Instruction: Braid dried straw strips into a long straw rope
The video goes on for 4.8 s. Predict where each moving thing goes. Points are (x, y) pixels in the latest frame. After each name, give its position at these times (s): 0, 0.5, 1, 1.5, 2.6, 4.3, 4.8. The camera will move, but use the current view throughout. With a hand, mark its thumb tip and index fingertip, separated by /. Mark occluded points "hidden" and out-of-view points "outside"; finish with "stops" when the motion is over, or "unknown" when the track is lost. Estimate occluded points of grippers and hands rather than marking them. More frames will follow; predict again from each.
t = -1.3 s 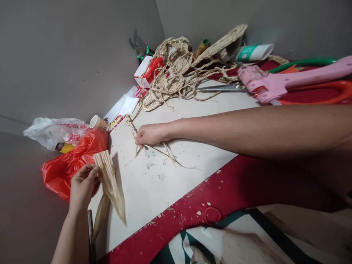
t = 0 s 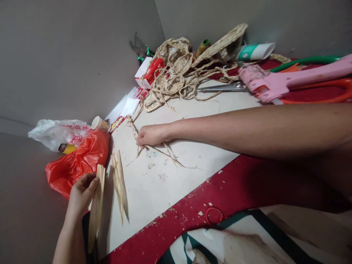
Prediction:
wide dried corn husk: (119, 183) (119, 185) (108, 175) (127, 177) (135, 183) hidden hidden
long straw strip: hidden hidden hidden hidden hidden (129, 159) (122, 163)
left hand: (99, 179)/(97, 176) (121, 159)/(118, 161) (101, 159)/(97, 155) (126, 151)/(125, 148) (135, 149)/(137, 147) unknown

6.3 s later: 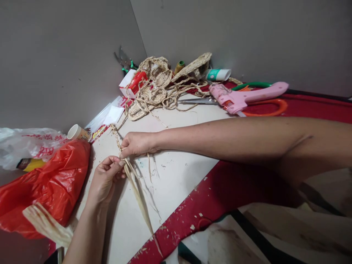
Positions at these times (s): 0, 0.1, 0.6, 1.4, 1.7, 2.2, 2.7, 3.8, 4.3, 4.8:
long straw strip: (140, 199) (138, 202) (138, 200) (139, 200) (133, 198) (126, 176) (144, 200) (116, 185) (110, 205) (116, 201)
thin straw strip: hidden hidden hidden hidden hidden (62, 195) (31, 180) (14, 210) stops
left hand: (124, 162)/(119, 164) (124, 162)/(120, 163) (123, 161)/(121, 161) (124, 161)/(122, 161) (122, 162)/(119, 161) (68, 201)/(56, 189) (69, 180)/(64, 173) (119, 159)/(116, 159) (120, 160)/(119, 160) (118, 157)/(122, 155)
right hand: (122, 159)/(129, 154) (123, 158)/(129, 155) (123, 159)/(129, 154) (123, 159)/(131, 154) (128, 157)/(131, 154) (130, 157)/(132, 155) (129, 158)/(133, 155) (117, 158)/(126, 157) (115, 158)/(125, 158) (119, 157)/(127, 157)

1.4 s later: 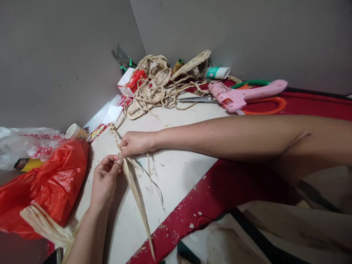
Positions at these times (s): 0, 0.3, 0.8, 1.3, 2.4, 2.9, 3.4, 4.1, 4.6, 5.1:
braided straw rope: (117, 138) (117, 138) (118, 138) (118, 139) (114, 141) (113, 141) (113, 141) (114, 143) stops
long straw strip: (137, 199) (132, 198) (125, 175) (143, 199) (115, 184) (108, 205) (115, 200) (116, 203) (120, 206) (127, 210)
thin straw strip: hidden hidden (60, 195) (27, 181) (8, 211) stops
left hand: (122, 160)/(121, 160) (121, 161)/(118, 160) (67, 201)/(54, 189) (67, 180)/(62, 173) (118, 158)/(115, 158) (118, 159)/(118, 159) (116, 156)/(120, 154) (121, 156)/(120, 163) stops
right hand: (122, 158)/(129, 153) (127, 156)/(130, 153) (129, 157)/(131, 154) (128, 157)/(132, 154) (116, 157)/(125, 156) (113, 157)/(123, 157) (118, 156)/(125, 156) (123, 159)/(131, 158) (126, 157)/(131, 159) (123, 166)/(129, 166)

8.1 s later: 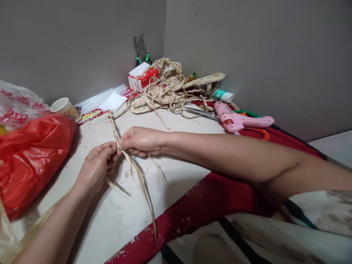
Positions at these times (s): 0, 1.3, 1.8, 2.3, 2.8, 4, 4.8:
long straw strip: (143, 187) (171, 199) (162, 178) (166, 167) (158, 171) (171, 167) (177, 169)
left hand: (119, 150)/(120, 153) (125, 149)/(119, 160) (122, 150)/(121, 157) (123, 150)/(121, 160) (122, 154)/(120, 168) (123, 151)/(124, 158) (121, 151)/(120, 159)
right hand: (121, 150)/(122, 153) (126, 167)/(131, 170) (114, 143)/(124, 152) (123, 148)/(131, 151) (120, 149)/(126, 155) (126, 154)/(128, 159) (121, 156)/(126, 165)

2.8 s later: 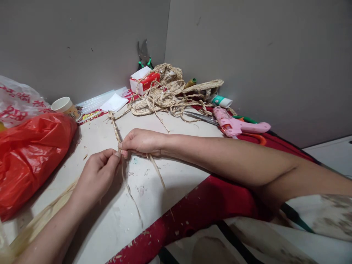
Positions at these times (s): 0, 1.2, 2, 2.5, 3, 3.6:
long straw strip: (158, 172) (171, 169) (177, 171) (149, 187) (115, 206) (129, 208)
left hand: (122, 154)/(120, 168) (123, 152)/(124, 158) (121, 151)/(120, 160) (121, 150)/(118, 159) (120, 149)/(117, 158) (122, 152)/(121, 159)
right hand: (120, 149)/(126, 156) (126, 154)/(127, 160) (121, 156)/(126, 165) (125, 180)/(132, 183) (110, 148)/(117, 161) (116, 151)/(128, 154)

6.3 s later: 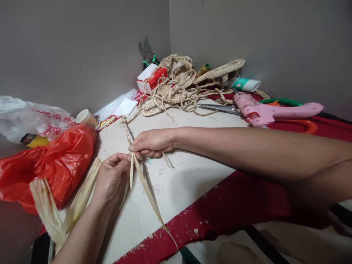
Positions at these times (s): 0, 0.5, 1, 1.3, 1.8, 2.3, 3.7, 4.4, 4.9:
braided straw rope: (128, 135) (126, 138) (124, 141) (125, 140) (126, 140) (128, 140) (129, 142) (129, 143) (126, 146)
long straw strip: (150, 194) (151, 195) (147, 204) (151, 204) (149, 205) (149, 214) (156, 176) (157, 175) (158, 173)
thin straw strip: (122, 199) (116, 211) (116, 219) (112, 218) (112, 211) (136, 214) (122, 209) (123, 215) (116, 217)
left hand: (134, 158)/(131, 160) (133, 157)/(131, 158) (132, 158)/(129, 160) (135, 160)/(130, 160) (136, 161)/(131, 159) (140, 164)/(135, 159) (138, 159)/(136, 167) (137, 160)/(131, 172) (136, 160)/(135, 169)
right hand: (130, 150)/(139, 156) (131, 155)/(140, 158) (124, 157)/(136, 162) (124, 159)/(139, 159) (125, 159)/(138, 162) (133, 162)/(140, 162) (142, 158)/(148, 162) (139, 168)/(145, 170) (125, 153)/(139, 159)

